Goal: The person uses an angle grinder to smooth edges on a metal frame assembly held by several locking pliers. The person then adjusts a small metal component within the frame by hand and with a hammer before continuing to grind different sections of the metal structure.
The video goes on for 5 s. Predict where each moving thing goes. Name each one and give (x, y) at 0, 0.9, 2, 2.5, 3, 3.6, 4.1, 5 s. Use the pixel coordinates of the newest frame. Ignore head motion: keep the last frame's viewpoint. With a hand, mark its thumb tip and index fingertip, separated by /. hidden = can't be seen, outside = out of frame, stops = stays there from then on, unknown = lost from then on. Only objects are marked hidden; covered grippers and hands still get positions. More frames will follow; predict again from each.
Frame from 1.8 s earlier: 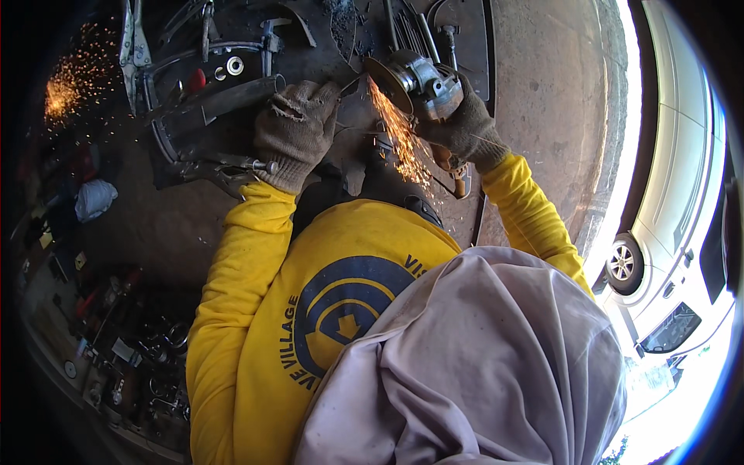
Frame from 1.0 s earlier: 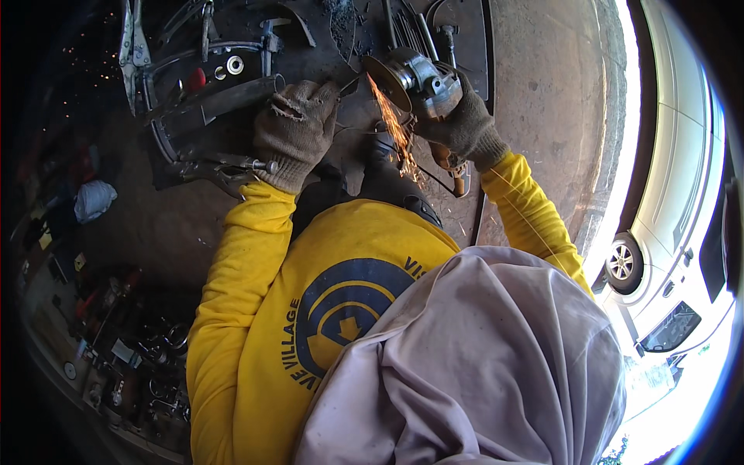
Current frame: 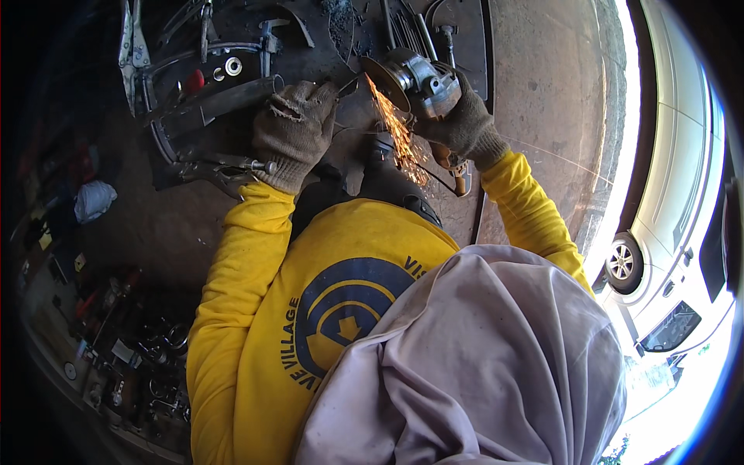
orange angle grinder: (434, 100) (435, 100) (437, 100) (453, 101) (453, 104) (444, 100) stops
thin curved metal rod: (346, 86) (347, 86) (346, 86) (374, 82) (374, 79) (372, 81) (369, 83) (361, 77)
left hand: (330, 103)/(334, 82) (330, 102)/(331, 85) (332, 104)/(332, 87) (359, 104)/(357, 92) (360, 101)/(357, 93) (363, 97)/(357, 88) (361, 98)/(366, 97) (347, 91)/(355, 89)
right hand: (415, 130)/(436, 70) (413, 129)/(432, 70) (419, 129)/(434, 78) (431, 126)/(457, 72) (431, 128)/(461, 73) (420, 123)/(460, 72) (420, 124)/(459, 74) (420, 123)/(465, 78)

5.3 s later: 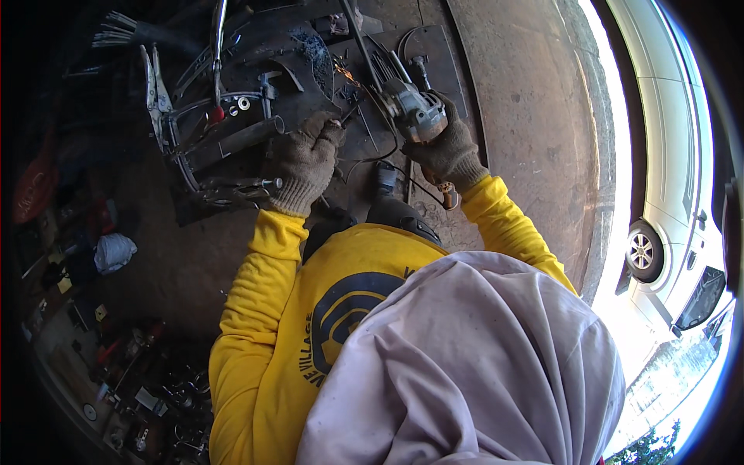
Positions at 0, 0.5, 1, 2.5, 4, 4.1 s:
orange angle grinder: (425, 123) (433, 131) (437, 132) (339, 185) (346, 148) (346, 148)
thin curved metal rod: (348, 115) (351, 122) (361, 124) hidden hidden hidden
left hand: (334, 128)/(336, 125) (339, 132)/(340, 127) (347, 141)/(350, 134) (360, 203)/(348, 199) (317, 251)/(313, 247) (317, 252)/(312, 247)
right hand: (405, 146)/(430, 93) (415, 156)/(433, 102) (422, 154)/(437, 106) (326, 151)/(349, 134) (382, 139)/(389, 140) (388, 142)/(395, 143)

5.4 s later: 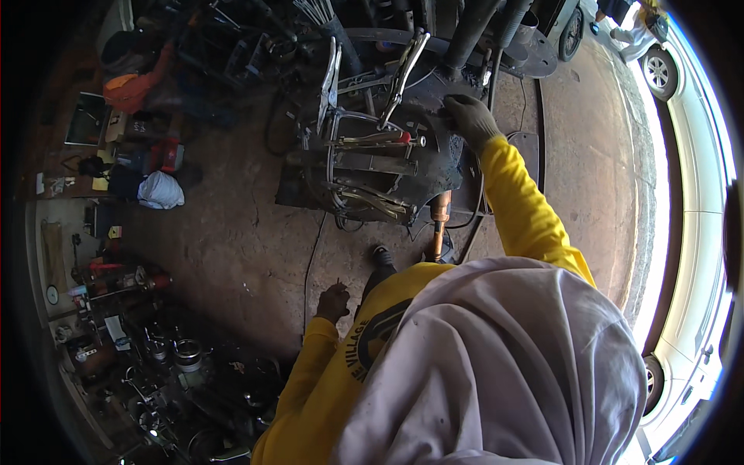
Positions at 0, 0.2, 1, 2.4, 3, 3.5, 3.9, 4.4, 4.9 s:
thin curved metal rod: hidden hidden (310, 227) (450, 235) (421, 252) (410, 241) (410, 245) (408, 205) (400, 161)
left hand: (346, 311)/(345, 295) (335, 282)/(338, 277) (313, 227)/(310, 218) (365, 238)/(377, 237) (352, 244)/(364, 247) (349, 229)/(363, 230) (343, 236)/(359, 237) (335, 243)/(350, 240) (337, 228)/(351, 230)
right hand: (446, 100)/(441, 100) (498, 170)/(496, 164) (426, 276)/(434, 266) (407, 247)/(414, 242) (385, 257)/(393, 255) (375, 253)/(381, 251) (390, 258)/(396, 254) (377, 223)/(385, 218) (372, 195)/(381, 192)

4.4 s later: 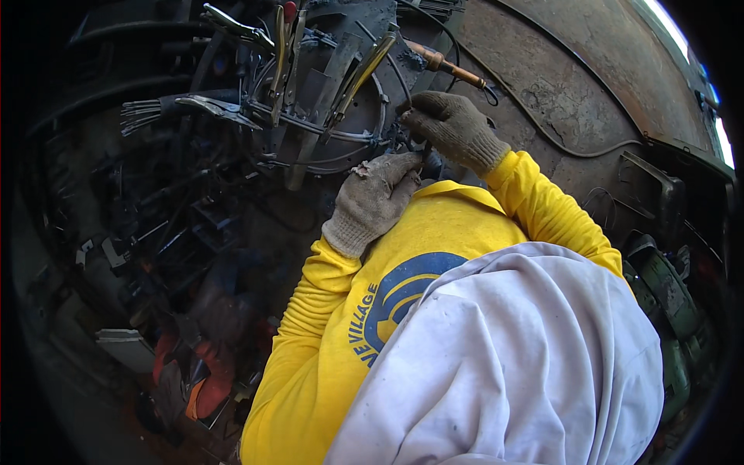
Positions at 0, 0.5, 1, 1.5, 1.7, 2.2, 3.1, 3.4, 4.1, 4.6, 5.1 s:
thin curved metal rod: (398, 73) (338, 66) (348, 87) (359, 109) (360, 109) (364, 107) (364, 111) (364, 110) (365, 107) (365, 106) (334, 82)
left hand: (413, 179)/(417, 160) (389, 160)/(398, 138) (327, 89)/(341, 62) (328, 95)/(343, 73) (331, 90)/(348, 70) (331, 78)/(328, 74) (333, 81)/(342, 68) (335, 75)/(342, 63) (330, 68)/(332, 58) (323, 67)/(322, 62) (323, 93)/(338, 70)
right hand: (407, 116)/(406, 110) (368, 109)/(371, 104) (350, 122)/(351, 115) (382, 112)/(373, 106) (373, 124)/(370, 119) (370, 127)/(371, 118) (415, 111)/(408, 110) (373, 106)/(377, 105) (370, 109)/(376, 108) (409, 85)/(399, 81) (384, 126)/(378, 111)

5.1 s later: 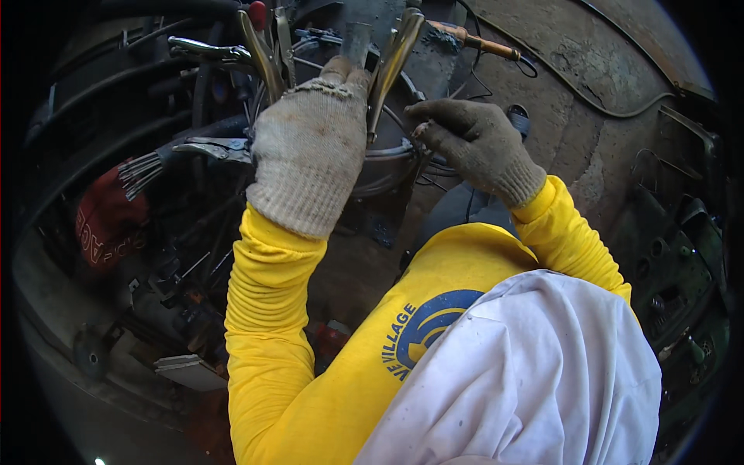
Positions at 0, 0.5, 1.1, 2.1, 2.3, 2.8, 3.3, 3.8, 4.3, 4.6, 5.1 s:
thin curved metal rod: (349, 88) (301, 70) (331, 96) (391, 116) (391, 117) (394, 108) (413, 100) (394, 110) (392, 111) (383, 101) hidden
left hand: (339, 106)/(350, 73) (336, 129)/(347, 88) (314, 119)/(319, 73) (327, 102)/(330, 74) (323, 99)/(329, 69) (320, 100)/(328, 76) (343, 82)/(357, 57) (323, 103)/(328, 79) (319, 105)/(326, 77) (334, 98)/(349, 67) (415, 257)/(406, 217)
right hand: (425, 131)/(412, 112) (398, 142)/(393, 133) (394, 135)/(394, 130) (509, 82)/(496, 78) (477, 113)/(466, 107) (415, 129)/(412, 118) (455, 84)/(443, 89) (501, 192)/(518, 179) (490, 146)/(488, 129) (400, 118)/(402, 93) (484, 228)/(476, 212)

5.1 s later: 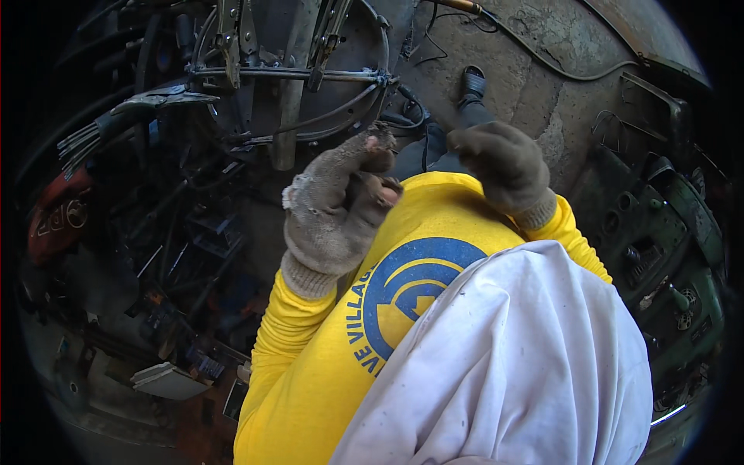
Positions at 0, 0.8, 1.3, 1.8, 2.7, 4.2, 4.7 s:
orange angle grinder: (451, 3) (451, 3) (451, 3) (451, 3) outside (512, 18) (507, 26)
left hand: (390, 188)/(375, 141) (192, 167)/(200, 154) (226, 82)/(228, 75) (200, 120)/(197, 110) (485, 246)/(477, 239) (607, 47)/(570, 15) (600, 44)/(541, 24)
right hand: (462, 161)/(452, 142) (472, 131)/(467, 106) (496, 137)/(493, 114) (514, 117)/(513, 98) (433, 25)/(436, 16) (629, 88)/(593, 29) (628, 90)/(588, 33)

